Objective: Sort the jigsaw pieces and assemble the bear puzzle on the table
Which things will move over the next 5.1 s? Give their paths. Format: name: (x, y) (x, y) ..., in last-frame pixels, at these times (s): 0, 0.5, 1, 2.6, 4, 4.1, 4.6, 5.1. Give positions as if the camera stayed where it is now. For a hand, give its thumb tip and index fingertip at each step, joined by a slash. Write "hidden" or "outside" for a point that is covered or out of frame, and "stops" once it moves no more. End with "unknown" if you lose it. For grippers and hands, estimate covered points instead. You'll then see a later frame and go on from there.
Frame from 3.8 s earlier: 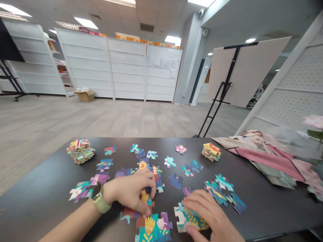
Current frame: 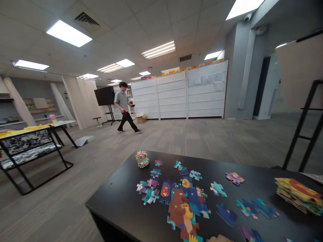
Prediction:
joined jigsaw section with yellow leaves: (251, 236) (251, 236) outside outside outside outside outside outside

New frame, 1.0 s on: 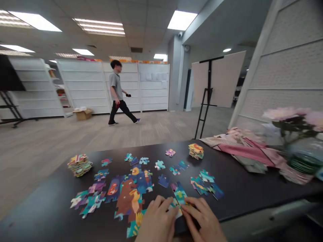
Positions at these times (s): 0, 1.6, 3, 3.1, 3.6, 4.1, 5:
joined jigsaw section with yellow leaves: (179, 198) (191, 200) (182, 205) (179, 205) (181, 201) (189, 205) (185, 204)
purple and white rabbit jigsaw piece: (174, 207) (148, 211) (162, 215) (162, 214) (166, 215) (175, 214) (173, 212)
left hand: (172, 218)/(179, 213) (145, 210)/(143, 215) (157, 231)/(159, 223) (156, 230)/(160, 223) (162, 222)/(167, 213) (169, 224)/(181, 225) (171, 226)/(181, 224)
right hand: (189, 211)/(181, 207) (178, 224)/(173, 206) (182, 224)/(173, 214) (179, 224)/(169, 214) (180, 222)/(167, 212) (194, 221)/(185, 205) (193, 225)/(181, 209)

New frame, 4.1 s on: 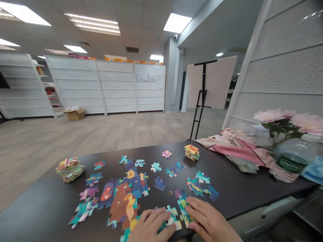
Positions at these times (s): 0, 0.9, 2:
left hand: (165, 228)/(177, 228) (167, 230)/(176, 228) (170, 222)/(171, 216)

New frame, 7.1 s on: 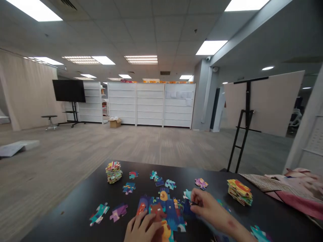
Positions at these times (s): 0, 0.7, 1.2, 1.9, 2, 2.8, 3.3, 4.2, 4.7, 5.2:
dark blue corner jigsaw piece: (189, 209) (152, 187) (147, 188) stops
right hand: (193, 209)/(190, 203) (188, 186)/(185, 182) (185, 191)/(183, 194) (187, 192)/(184, 195) (187, 192)/(184, 195) (188, 193)/(184, 196) (190, 192)/(187, 196) (189, 194)/(185, 197) (191, 192)/(187, 196) (190, 192)/(187, 197)

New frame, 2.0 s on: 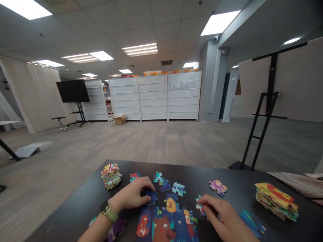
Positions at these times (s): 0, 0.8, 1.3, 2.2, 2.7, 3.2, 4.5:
light turquoise jigsaw piece: (200, 205) (202, 207) (205, 210) (203, 209) (205, 211) (205, 210) (201, 207)
dark blue corner jigsaw piece: (150, 198) (153, 200) (151, 202) stops
navy patterned jigsaw piece: (165, 186) (165, 186) (165, 186) (165, 186) (166, 187) (161, 192) (156, 204)
left hand: (149, 198)/(155, 193) (150, 203)/(152, 203) (148, 204)/(151, 202) (145, 205)/(152, 203) (162, 190)/(176, 186) (161, 190)/(162, 185) (159, 211)/(163, 205)

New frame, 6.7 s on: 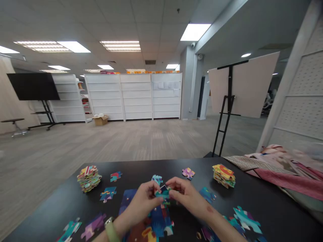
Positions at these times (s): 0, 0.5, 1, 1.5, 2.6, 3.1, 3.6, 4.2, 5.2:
pink and purple jigsaw piece: (188, 173) (188, 173) (188, 173) (188, 173) (188, 173) (188, 173) (186, 173) (187, 180) (196, 189)
light turquoise jigsaw piece: (173, 189) (174, 188) (174, 188) (175, 191) (169, 230) (170, 227) (171, 235) stops
teal and white jigsaw piece: (163, 193) (172, 212) (172, 210) (169, 208) stops
left hand: (163, 197)/(157, 193) (165, 235)/(173, 222) (164, 236)/(173, 223) outside/(164, 204) outside/(156, 196) outside/(157, 195) (147, 228)/(157, 196) (158, 240)/(169, 218) outside
right hand: (168, 191)/(167, 189) (177, 211)/(173, 213) (174, 213)/(173, 208) (178, 199)/(176, 188) (179, 233)/(170, 224) (178, 235)/(171, 223) (192, 179)/(187, 175) (191, 181)/(183, 173) (193, 186)/(201, 186)

